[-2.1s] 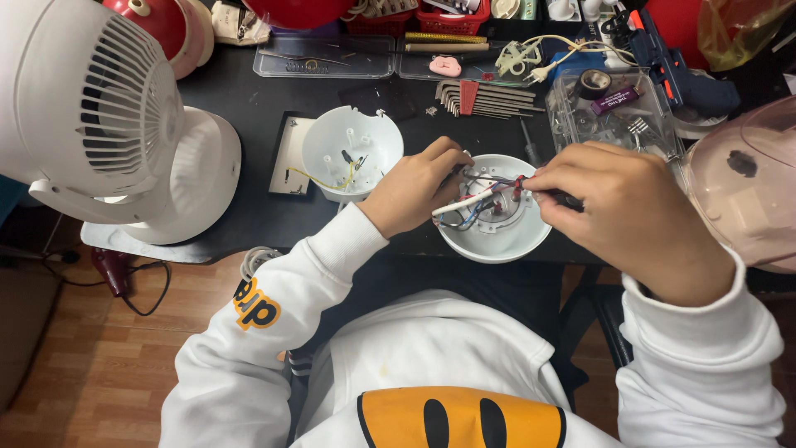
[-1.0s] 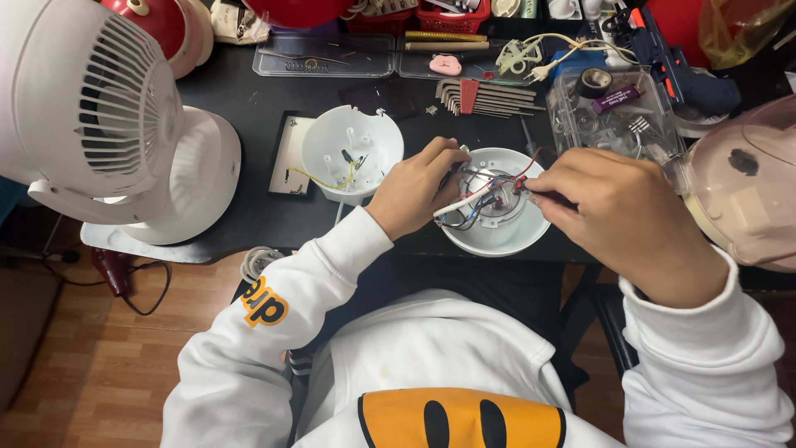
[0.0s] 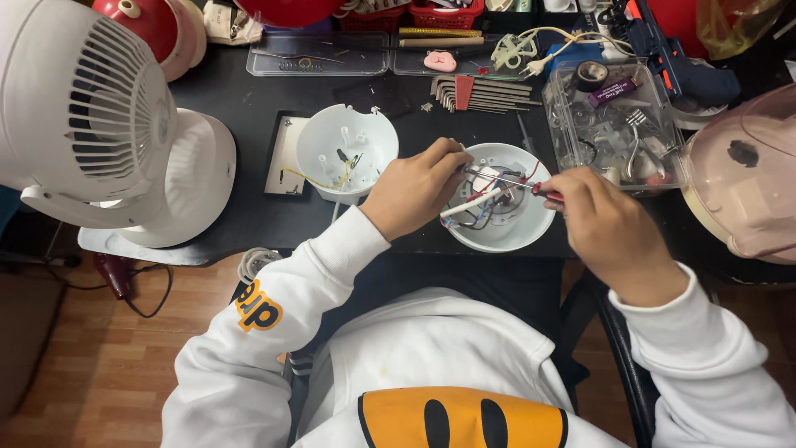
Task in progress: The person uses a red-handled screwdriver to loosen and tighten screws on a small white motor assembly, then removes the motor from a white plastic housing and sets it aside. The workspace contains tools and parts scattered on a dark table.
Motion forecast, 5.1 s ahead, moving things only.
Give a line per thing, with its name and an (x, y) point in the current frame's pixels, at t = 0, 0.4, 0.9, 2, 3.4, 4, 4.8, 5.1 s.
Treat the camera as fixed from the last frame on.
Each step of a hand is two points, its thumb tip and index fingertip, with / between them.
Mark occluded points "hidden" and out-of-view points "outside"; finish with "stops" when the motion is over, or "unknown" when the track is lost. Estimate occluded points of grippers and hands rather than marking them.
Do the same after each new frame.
right hand: (551, 193)/(550, 186) (533, 211)/(545, 199) (536, 207)/(543, 197) (552, 210)/(546, 214) (552, 202)/(545, 193) (560, 193)/(544, 181) (562, 192)/(544, 185) (560, 195)/(545, 189)

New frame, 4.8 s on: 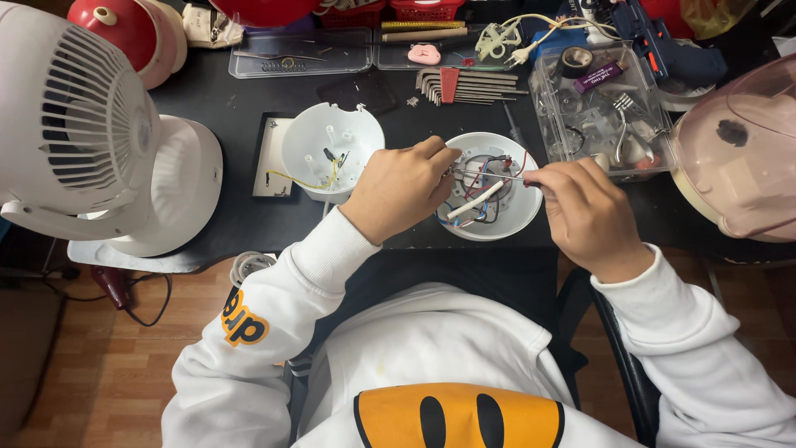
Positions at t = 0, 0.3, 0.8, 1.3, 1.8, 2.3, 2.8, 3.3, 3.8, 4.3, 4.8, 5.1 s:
red-handled screwdriver: (522, 178) (523, 178) (523, 179) (525, 176) (523, 178) (526, 179) (524, 177) (524, 179) (541, 173) (530, 175) stops
right hand: (548, 180)/(530, 174) (546, 183)/(531, 178) (548, 181)/(529, 173) (547, 181)/(532, 189) (546, 178)/(530, 174) (544, 180)/(534, 189) (543, 180)/(533, 181) (541, 182)/(526, 172) (568, 167)/(546, 167) (559, 168)/(532, 168) (542, 175)/(532, 169) (544, 176)/(532, 170)

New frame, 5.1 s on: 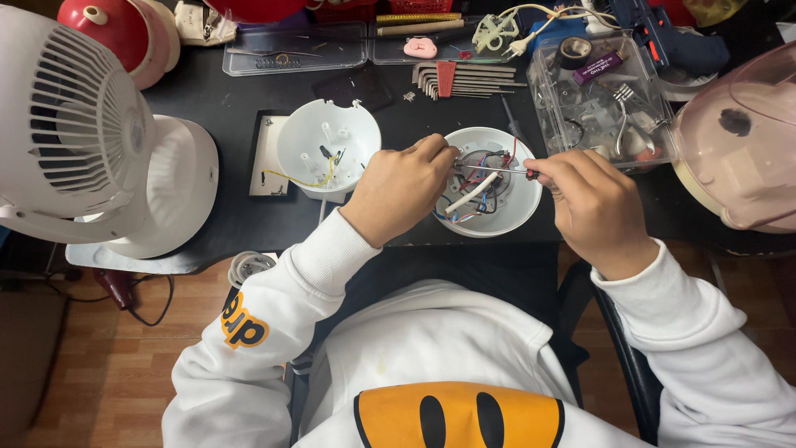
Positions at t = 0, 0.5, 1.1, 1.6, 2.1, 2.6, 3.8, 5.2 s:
red-handled screwdriver: (526, 172) (521, 171) (527, 172) (528, 176) (527, 175) (527, 172) (555, 160) (557, 159)
left hand: (442, 165)/(448, 155) (442, 171)/(452, 159) (443, 170)/(451, 158) (442, 172)/(450, 159) (444, 171)/(450, 159) (441, 167)/(446, 161) (451, 160)/(453, 178) (468, 157)/(468, 179)
right hand: (542, 171)/(530, 165) (536, 169)/(523, 169) (540, 168)/(534, 162) (543, 173)/(529, 163) (533, 178)/(533, 163) (542, 176)/(538, 173) (573, 170)/(577, 164) (571, 169)/(575, 162)

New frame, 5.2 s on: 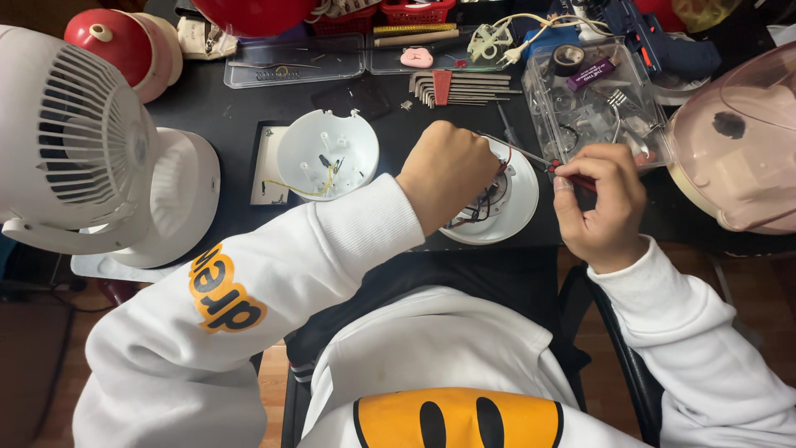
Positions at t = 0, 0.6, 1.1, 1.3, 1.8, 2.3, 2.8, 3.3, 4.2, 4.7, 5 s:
red-handled screwdriver: (550, 164) (548, 165) (545, 165) (544, 165) (531, 176) (524, 182) stops
left hand: (464, 163)/(464, 185) (470, 180)/(461, 177) (460, 168)/(452, 169) (453, 170)/(454, 166) (435, 186)/(440, 165) (443, 184)/(447, 164) stops
right hand: (564, 174)/(567, 168) (559, 173)/(557, 170) (558, 173)/(557, 169) (559, 173)/(557, 171) (547, 176)/(555, 176) (542, 181)/(538, 183) (541, 178)/(537, 180) (540, 171)/(542, 174) (547, 173)/(542, 168) (543, 174)/(531, 172) (539, 178)/(535, 176)

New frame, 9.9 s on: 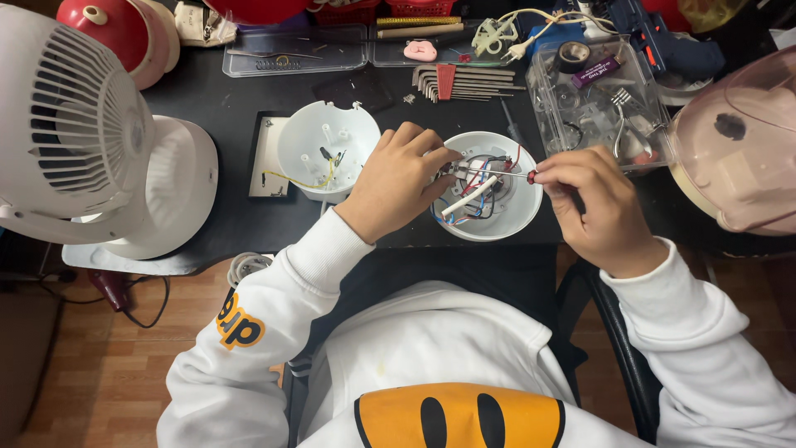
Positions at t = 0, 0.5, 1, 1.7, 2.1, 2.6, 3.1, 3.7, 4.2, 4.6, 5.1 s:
red-handled screwdriver: (527, 175) (530, 175) (529, 176) (529, 164) (531, 163) (532, 167) (536, 166) (537, 166) (511, 131) (503, 84) hidden
small white motor assembly: (449, 169) (450, 170) (451, 170) (450, 168) (450, 168) (452, 168) (456, 169) (455, 169) (434, 150) (411, 131) (434, 142)
left hand: (450, 178)/(453, 161) (450, 179)/(453, 161) (449, 179)/(452, 162) (453, 177)/(459, 156) (453, 177)/(452, 163) (454, 178)/(456, 162) (456, 173)/(461, 159) (460, 168)/(463, 163) (428, 136)/(433, 131) (408, 115)/(412, 110) (428, 126)/(431, 117)
right hand: (547, 178)/(538, 177) (564, 167)/(547, 163) (570, 167)/(551, 163) (561, 171)/(583, 170) (580, 160)/(562, 159) (564, 166)/(569, 167) (566, 165)/(579, 172) (571, 172)/(589, 183) (543, 127)/(553, 140) (531, 63)/(551, 54) (451, 135)/(454, 109)

